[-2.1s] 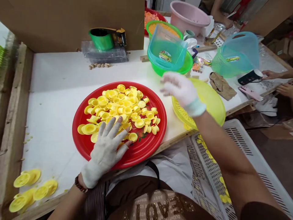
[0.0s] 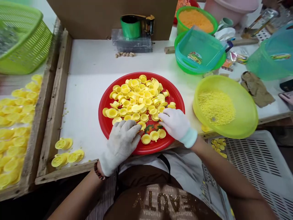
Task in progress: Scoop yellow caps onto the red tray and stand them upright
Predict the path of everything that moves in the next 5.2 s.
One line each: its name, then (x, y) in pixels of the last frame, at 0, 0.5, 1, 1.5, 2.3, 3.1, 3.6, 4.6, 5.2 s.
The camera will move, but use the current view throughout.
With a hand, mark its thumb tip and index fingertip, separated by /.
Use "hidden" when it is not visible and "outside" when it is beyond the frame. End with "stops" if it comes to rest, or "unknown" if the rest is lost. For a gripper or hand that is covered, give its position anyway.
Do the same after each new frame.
left hand: (139, 130)/(140, 127) (134, 139)/(136, 138) (139, 134)/(140, 135) (133, 140)/(134, 139) (146, 127)/(148, 125) (162, 111)/(160, 112) (161, 114)/(162, 115) (161, 97)/(159, 98) (160, 92)/(159, 94)
right hand: (161, 120)/(162, 119) (168, 120)/(168, 120) (166, 126)/(163, 127) (174, 120)/(175, 115) (172, 113)/(172, 115) (174, 109)/(174, 109) (173, 110)/(173, 109) (176, 104)/(173, 105) (174, 92)/(172, 94)

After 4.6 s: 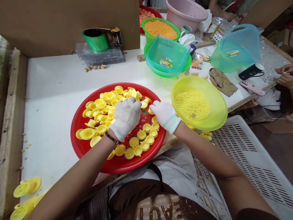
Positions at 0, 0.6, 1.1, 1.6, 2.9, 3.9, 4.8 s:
left hand: (139, 107)/(138, 108) (138, 102)/(138, 104) (144, 96)/(144, 99) (138, 112)/(135, 111) (128, 123)/(128, 123) (122, 150)/(120, 154) (97, 151)/(97, 144)
right hand: (155, 111)/(154, 112) (152, 99)/(152, 101) (155, 106)/(153, 107) (149, 102)/(148, 104) (148, 115)/(146, 117) (132, 123)/(130, 124) (121, 139)/(123, 143)

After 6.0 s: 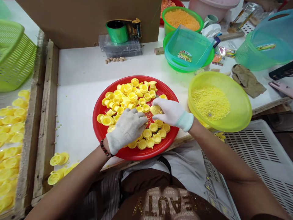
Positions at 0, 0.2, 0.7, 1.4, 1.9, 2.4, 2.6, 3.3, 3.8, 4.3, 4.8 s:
left hand: (144, 124)/(143, 127) (147, 115)/(145, 116) (144, 125)/(143, 127) (138, 110)/(136, 113) (140, 105)/(137, 107) (133, 97)/(132, 96) (141, 102)/(141, 101) (145, 104)/(143, 107) (147, 93)/(147, 90) (148, 101)/(147, 102) (142, 94)/(143, 93)
right hand: (153, 116)/(154, 107) (149, 114)/(150, 105) (152, 107)/(151, 109) (144, 105)/(143, 106) (146, 102)/(145, 103) (154, 100)/(153, 102) (161, 101)/(158, 103) (158, 83)/(153, 83) (160, 84)/(159, 84) unknown

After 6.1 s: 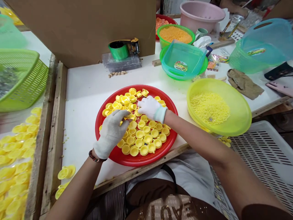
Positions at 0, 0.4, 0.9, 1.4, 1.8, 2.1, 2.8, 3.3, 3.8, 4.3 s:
left hand: (129, 118)/(129, 115) (131, 111)/(134, 107) (134, 108)/(135, 107) (121, 100)/(122, 97) (118, 88)/(119, 84) (122, 89)/(123, 85) (115, 92)/(115, 90) (122, 100)/(122, 98) (109, 94)/(111, 93) (126, 93)/(129, 85)
right hand: (144, 110)/(143, 113) (138, 109)/(135, 110) (142, 99)/(144, 101) (146, 90)/(145, 91) (144, 93)/(146, 94) (138, 101)/(136, 96) (135, 96)/(133, 95) (138, 91)/(137, 91) (132, 97)/(130, 97) (126, 87)/(126, 88)

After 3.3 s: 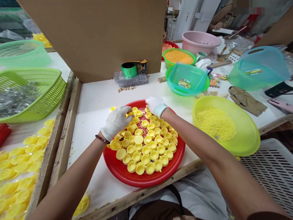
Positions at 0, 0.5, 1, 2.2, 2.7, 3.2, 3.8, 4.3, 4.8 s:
left hand: (132, 114)/(132, 112) (121, 109)/(122, 108) (136, 108)/(139, 101) (133, 111)/(132, 110) (128, 118)/(127, 118) (126, 114)/(128, 107) (137, 119)/(141, 103) (133, 126)/(137, 124) (135, 128)/(132, 129)
right hand: (146, 105)/(145, 105) (140, 111)/(138, 111) (136, 102)/(135, 103) (137, 108)/(136, 109) (139, 109)/(138, 111) (137, 116)/(139, 117) (137, 116)/(134, 117) (147, 118)/(147, 121) (143, 123)/(145, 126)

